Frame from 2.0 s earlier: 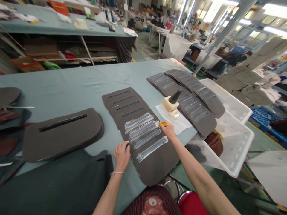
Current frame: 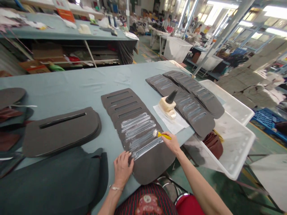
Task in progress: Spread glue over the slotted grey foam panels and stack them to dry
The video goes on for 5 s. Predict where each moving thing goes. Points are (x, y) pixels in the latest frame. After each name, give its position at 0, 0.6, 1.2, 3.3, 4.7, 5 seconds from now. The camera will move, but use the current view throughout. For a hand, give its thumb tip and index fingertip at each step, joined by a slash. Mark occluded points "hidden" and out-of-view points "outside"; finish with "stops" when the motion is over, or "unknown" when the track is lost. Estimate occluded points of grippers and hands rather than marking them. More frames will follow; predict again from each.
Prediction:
yellow-handled glue brush: (161, 135) (140, 147) (158, 139) (173, 114) (142, 103) (140, 103)
left hand: (132, 159)/(132, 154) (132, 166)/(134, 160) (133, 166)/(134, 160) unknown
right hand: (166, 135)/(164, 134) (143, 146)/(140, 146) (159, 141)/(156, 140) (173, 113)/(172, 113) (141, 103)/(140, 104) (139, 103)/(139, 104)

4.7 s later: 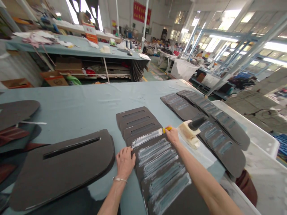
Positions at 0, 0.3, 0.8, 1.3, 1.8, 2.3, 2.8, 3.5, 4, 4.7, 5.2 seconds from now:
yellow-handled glue brush: (165, 130) (164, 130) (144, 133) (162, 124) (159, 126) (140, 146) (174, 134) (210, 146) (185, 145) (168, 131) (135, 130)
left hand: (133, 154)/(133, 151) (131, 151)/(133, 150) (131, 150)/(132, 147) (129, 147)/(131, 143) (131, 147)/(131, 143) (133, 158)/(135, 154) (134, 158)/(135, 154) unknown
right hand: (164, 130)/(162, 130) (163, 130)/(162, 131) (145, 133)/(143, 133) (160, 123)/(159, 123) (160, 125)/(158, 125) (143, 146)/(140, 146) (177, 133)/(175, 133) (211, 145)/(209, 144) (187, 144)/(186, 144) (167, 132)/(166, 132) (138, 128)/(137, 129)

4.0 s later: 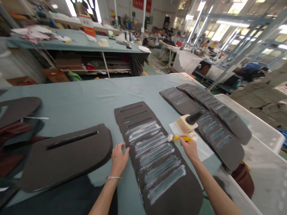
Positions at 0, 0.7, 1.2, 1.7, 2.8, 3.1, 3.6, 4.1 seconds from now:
yellow-handled glue brush: (179, 139) (164, 125) (131, 124) (142, 119) (150, 109) (128, 112) (137, 111) (145, 106)
left hand: (128, 148)/(125, 144) (130, 148)/(131, 147) (126, 134)/(126, 131) (126, 134)/(126, 132) (122, 127)/(124, 126) (121, 125)/(122, 122) stops
right hand: (182, 138)/(181, 138) (163, 125)/(162, 126) (134, 122)/(133, 123) (147, 117)/(146, 117) (150, 110)/(149, 109) (131, 112)/(130, 112) (138, 111)/(136, 111) (145, 108)/(144, 107)

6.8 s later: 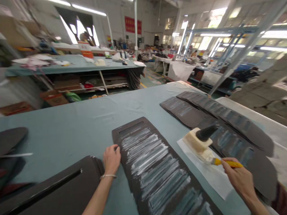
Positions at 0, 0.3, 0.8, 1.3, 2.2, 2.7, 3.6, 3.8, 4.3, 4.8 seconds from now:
yellow-handled glue brush: (222, 162) (160, 131) (123, 127) (135, 122) (120, 121) (132, 115) (127, 124) (144, 117) (144, 120) (144, 122)
left hand: (118, 147)/(117, 146) (117, 141)/(116, 139) (116, 141)/(115, 138) (116, 141)/(116, 138) (112, 139)/(114, 134) (112, 138)/(114, 134) (111, 144)/(116, 138) (111, 142)/(115, 138) (112, 146)/(116, 140) (116, 147)/(120, 142)
right hand: (223, 160)/(222, 161) (161, 130)/(161, 130) (127, 125)/(126, 124) (135, 122)/(134, 122) (120, 121)/(119, 120) (132, 115)/(131, 115) (130, 124)/(129, 124) (144, 117)/(143, 117) (144, 120)/(143, 119) (144, 122)/(143, 121)

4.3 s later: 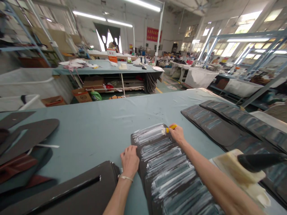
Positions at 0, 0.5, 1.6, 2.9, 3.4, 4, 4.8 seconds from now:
yellow-handled glue brush: (169, 129) (169, 132) (149, 150) (176, 144) (183, 141) (168, 151) (180, 136)
left hand: (133, 154)/(137, 147) (137, 157)/(141, 151) (140, 167)/(142, 161) (141, 167)/(142, 161) (141, 167)/(142, 161) (141, 180)/(146, 169) (139, 164)/(142, 161)
right hand: (169, 129)/(167, 128) (169, 131)/(168, 131) (152, 148)/(150, 148) (177, 143)/(175, 143) (185, 141)/(182, 141) (171, 152)/(167, 150) (181, 135)/(179, 134)

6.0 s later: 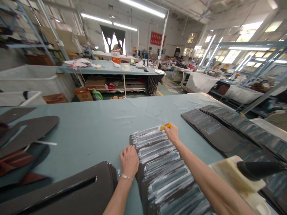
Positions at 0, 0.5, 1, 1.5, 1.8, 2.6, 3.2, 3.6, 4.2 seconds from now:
yellow-handled glue brush: (165, 127) (171, 127) (160, 156) (153, 174) (190, 155) (159, 174) (194, 162) (166, 205) outside
left hand: (135, 151)/(135, 147) (135, 151)/(136, 147) (138, 178)/(141, 172) (140, 186)/(144, 178) (140, 187)/(144, 178) (143, 199)/(148, 188) (145, 197)/(147, 188) outside/(154, 214) outside
right hand: (165, 128)/(164, 127) (172, 125)/(171, 124) (163, 155)/(160, 154) (159, 170)/(156, 170) (189, 155)/(185, 155) (161, 174)/(158, 174) (195, 161)/(193, 161) (169, 205)/(165, 203) outside

